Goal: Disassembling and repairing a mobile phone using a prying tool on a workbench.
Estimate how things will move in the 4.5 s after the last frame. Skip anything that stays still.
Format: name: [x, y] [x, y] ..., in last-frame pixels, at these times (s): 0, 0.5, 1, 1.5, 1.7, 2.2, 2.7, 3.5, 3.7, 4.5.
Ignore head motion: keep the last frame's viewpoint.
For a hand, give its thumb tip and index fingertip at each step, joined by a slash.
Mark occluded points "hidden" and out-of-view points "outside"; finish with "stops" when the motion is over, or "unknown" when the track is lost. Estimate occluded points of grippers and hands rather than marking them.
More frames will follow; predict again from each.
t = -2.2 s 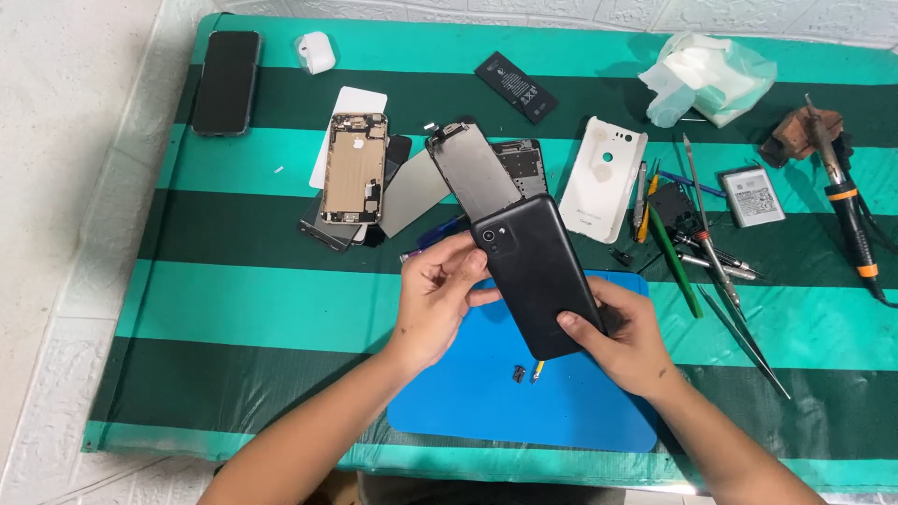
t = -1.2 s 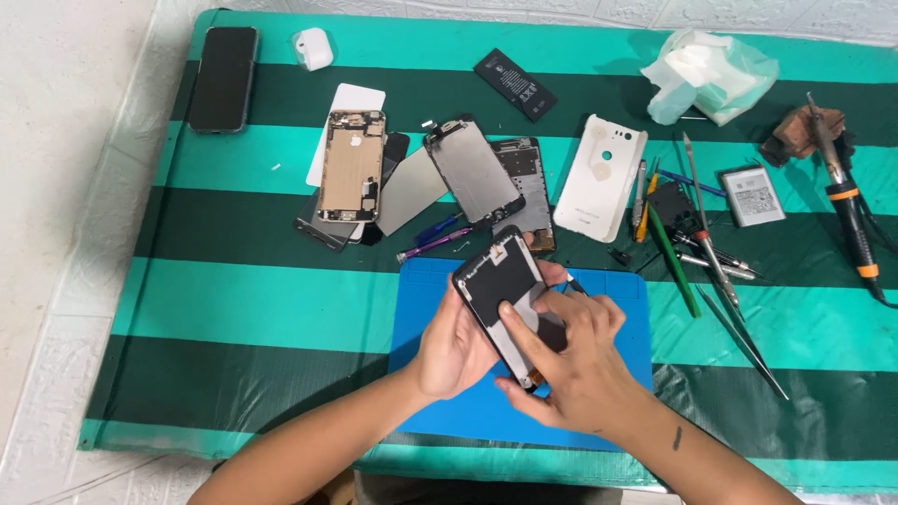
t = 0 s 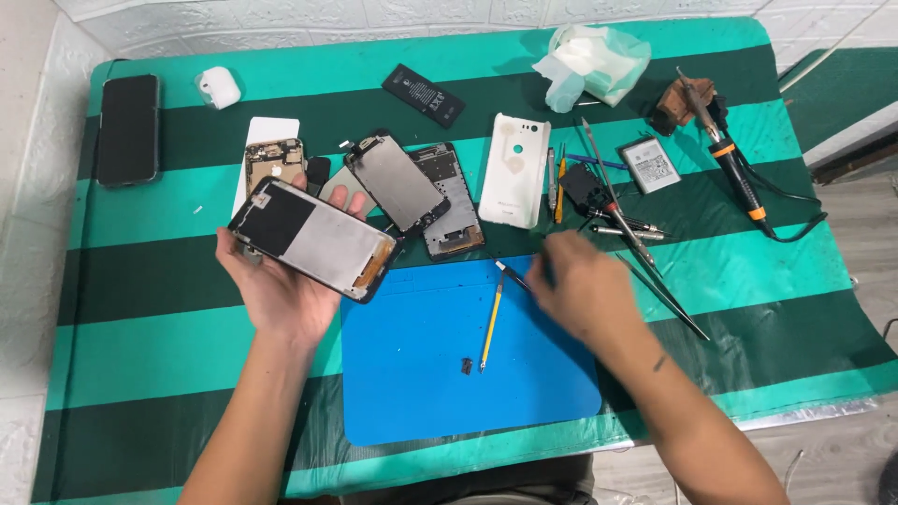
black phone with exposed screen backing: [312, 238] [244, 227] [276, 230] [320, 255] [320, 254] [304, 238] [159, 235] [289, 237] [360, 259] [427, 307]
green plastic prying tool: [546, 267] [476, 294] [620, 257] [473, 369] [486, 343] [522, 290] [513, 272] [497, 297] [512, 308] [579, 301]
black precision screwdriver with blue end: [514, 276] [514, 276] [514, 276] [514, 276] [514, 276] [514, 276] [532, 288] [503, 278] [510, 288] [510, 288]
left hand: [217, 233]/[305, 178] [141, 246]/[231, 175] [208, 228]/[281, 182] [254, 261]/[346, 196] [260, 243]/[344, 200] [244, 213]/[327, 192] [74, 251]/[162, 184] [224, 206]/[315, 189] [307, 221]/[388, 220] [443, 323]/[396, 285]
right hand: [533, 264]/[544, 265] [502, 315]/[464, 302] [579, 254]/[579, 226] [463, 360]/[463, 367] [489, 341]/[485, 347] [513, 307]/[517, 303] [519, 287]/[539, 292] [500, 304]/[522, 310] [516, 297]/[498, 318] [546, 319]/[539, 315]

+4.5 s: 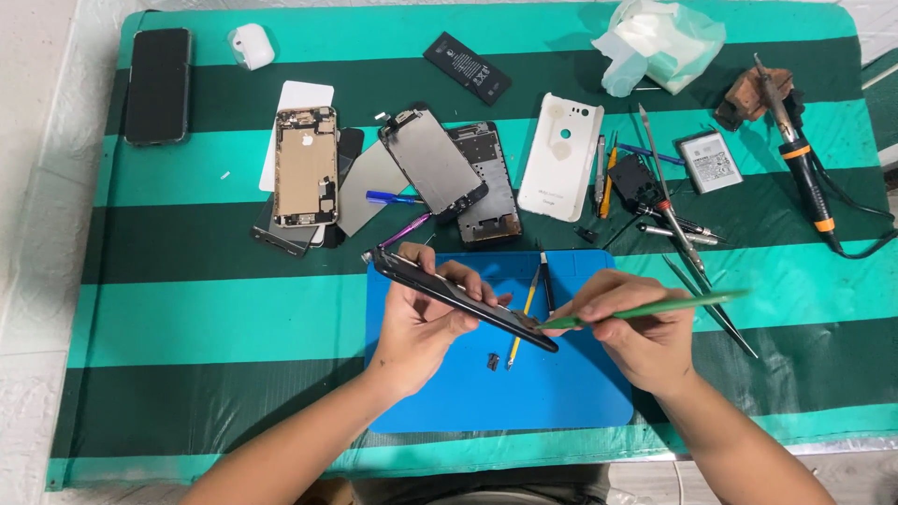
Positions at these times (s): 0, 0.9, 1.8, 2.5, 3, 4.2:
black phone with exposed screen backing: [463, 299] [445, 258] [427, 278] [446, 309] [463, 311] [475, 325]
green plastic prying tool: [643, 310] [636, 310] [597, 251] [668, 308] [636, 353] [623, 371]
left hand: [480, 317]/[431, 271] [444, 271]/[419, 237] [457, 310]/[404, 234] [489, 367]/[425, 277] [505, 360]/[440, 288] [503, 369]/[465, 300]
right hand: [594, 323]/[584, 318] [589, 302]/[565, 310] [609, 268]/[587, 224] [611, 322]/[595, 313] [566, 360]/[576, 356] [569, 373]/[544, 361]

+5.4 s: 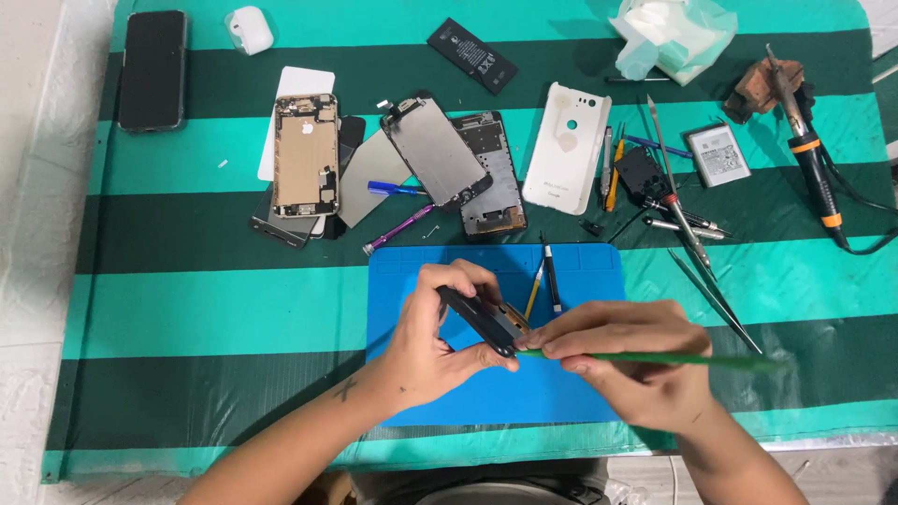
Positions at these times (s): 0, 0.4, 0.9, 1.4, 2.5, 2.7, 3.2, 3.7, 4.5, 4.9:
black phone with exposed screen backing: [481, 320] [485, 319] [475, 309] [473, 306] [479, 302] [479, 302] [471, 291] [475, 294] [429, 247] [393, 229]
green plastic prying tool: [648, 358] [642, 338] [614, 329] [609, 325] [609, 353] [615, 350] [596, 341] [632, 386] [565, 473] outside
left hand: [516, 363]/[472, 295] [520, 361]/[477, 294] [510, 353]/[471, 273] [502, 340]/[466, 281] [505, 320]/[462, 283] [505, 321]/[462, 285] [478, 293]/[442, 260] [484, 300]/[447, 262] [423, 234]/[379, 181] [345, 198]/[344, 151]
right hand: [565, 362]/[546, 354] [559, 345]/[549, 354] [555, 336]/[542, 342] [555, 328]/[538, 330] [542, 326]/[530, 326] [550, 324]/[536, 327] [537, 313]/[532, 320] [568, 332]/[556, 336] outside outside

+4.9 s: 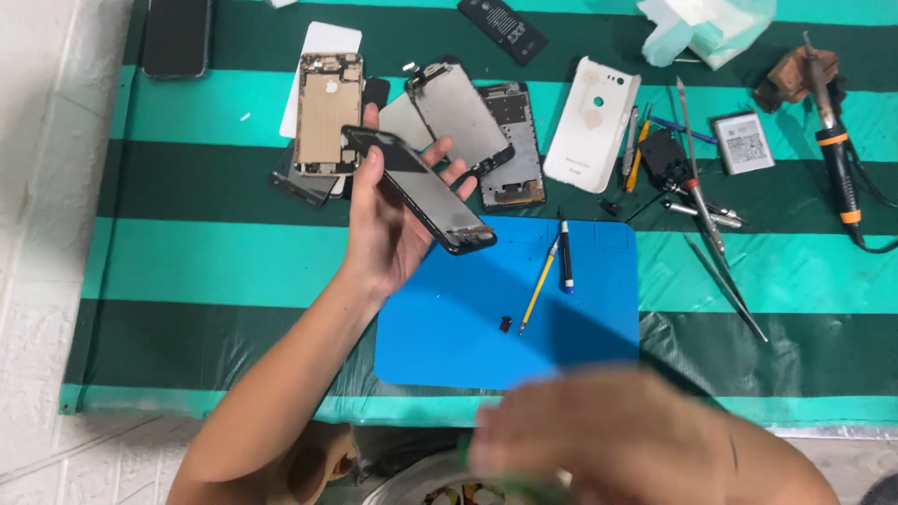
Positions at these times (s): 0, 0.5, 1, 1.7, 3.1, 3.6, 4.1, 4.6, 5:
black phone with exposed screen backing: [418, 189] [431, 201] [431, 224] [486, 193] [491, 229] [477, 264] [478, 259] [467, 262] [463, 260]
green plastic prying tool: [522, 484] [569, 323] [571, 228] [602, 185] [655, 194] [666, 296] [668, 302] [606, 299] [601, 297]
left hand: [375, 153]/[374, 108] [381, 160]/[401, 126] [400, 176]/[444, 172] [432, 185]/[418, 163] [513, 264]/[490, 174] [513, 273]/[453, 241] [504, 270]/[460, 225] [516, 282]/[455, 186] [517, 275]/[452, 197]
right hand: [563, 500]/[487, 455] [515, 298]/[500, 294] [495, 259]/[495, 231] [546, 212]/[546, 202] [600, 194]/[581, 201] [583, 291]/[558, 291] [586, 291]/[561, 287] [536, 262]/[536, 266] [536, 256]/[527, 258]

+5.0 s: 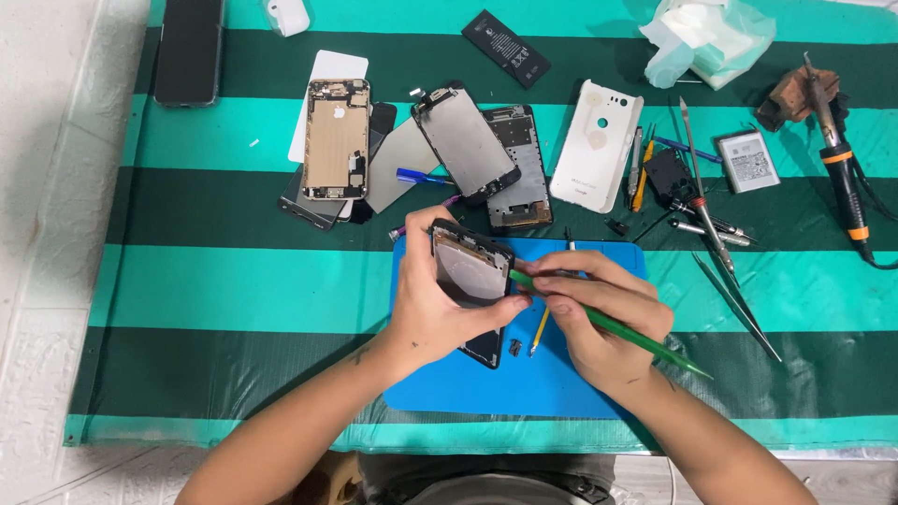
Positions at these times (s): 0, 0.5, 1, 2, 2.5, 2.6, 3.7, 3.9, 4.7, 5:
black phone with exposed screen backing: [470, 288] [470, 288] [468, 283] [478, 278] [483, 274] [483, 273] [496, 279] [500, 279] [508, 290] [489, 283]
green plastic prying tool: [612, 325] [607, 322] [608, 284] [600, 245] [654, 301] [650, 302] [623, 305] [617, 308] [660, 274] [649, 268]
left hand: [525, 302]/[458, 224] [519, 293]/[449, 230] [519, 279]/[448, 222] [524, 292]/[460, 220] [504, 283]/[472, 227] [502, 284]/[476, 227] [503, 293]/[486, 246] [506, 290]/[491, 246] [513, 294]/[490, 263] [513, 289]/[475, 248]
right hand: [545, 284]/[535, 285] [556, 278]/[545, 280] [547, 259]/[530, 257] [558, 249]/[564, 248] [557, 289]/[552, 275] [552, 290]/[550, 276] [535, 276]/[535, 286] [531, 277]/[533, 288] [565, 256]/[552, 264] [579, 255]/[555, 256]

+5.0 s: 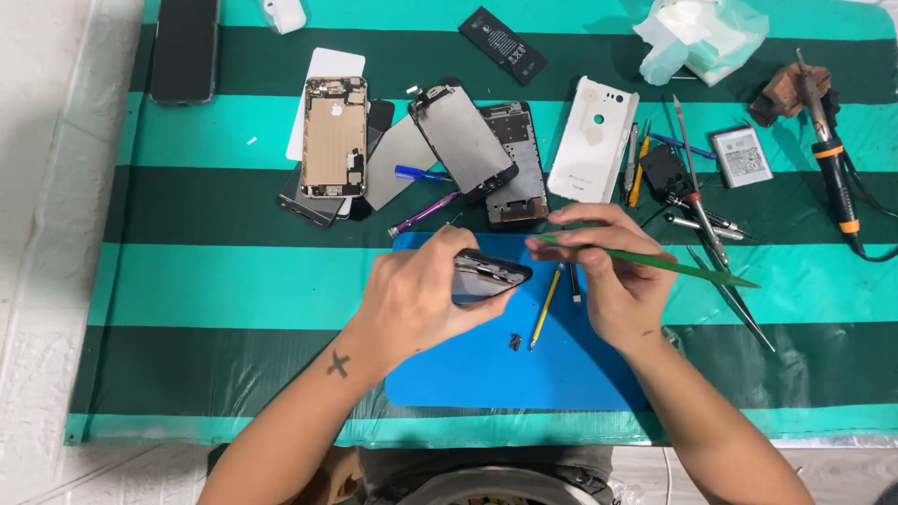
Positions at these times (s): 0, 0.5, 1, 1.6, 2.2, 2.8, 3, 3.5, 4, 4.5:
black phone with exposed screen backing: [488, 276] [454, 268] [434, 274] [439, 272] [444, 273] [445, 273] [432, 258] [453, 272] [461, 272] [461, 275]
green plastic prying tool: [645, 260] [579, 237] [498, 283] [489, 313] [491, 310] [493, 304] [507, 297] [506, 282] [508, 285] [509, 290]
left hand: [512, 282]/[474, 242] [428, 211]/[442, 177] [446, 221]/[441, 179] [474, 234]/[447, 185] [479, 238]/[453, 187] [484, 242]/[452, 198] [399, 232]/[422, 171] [403, 189]/[464, 170] [476, 236]/[475, 192] [518, 273]/[485, 209]
right hand: [577, 247]/[552, 249] [590, 228]/[571, 173] [511, 304]/[482, 262] [482, 315]/[451, 292] [490, 313]/[457, 294] [489, 308]/[457, 294] [496, 301]/[473, 293] [511, 291]/[493, 290] [519, 289]/[493, 288] [521, 298]/[496, 293]

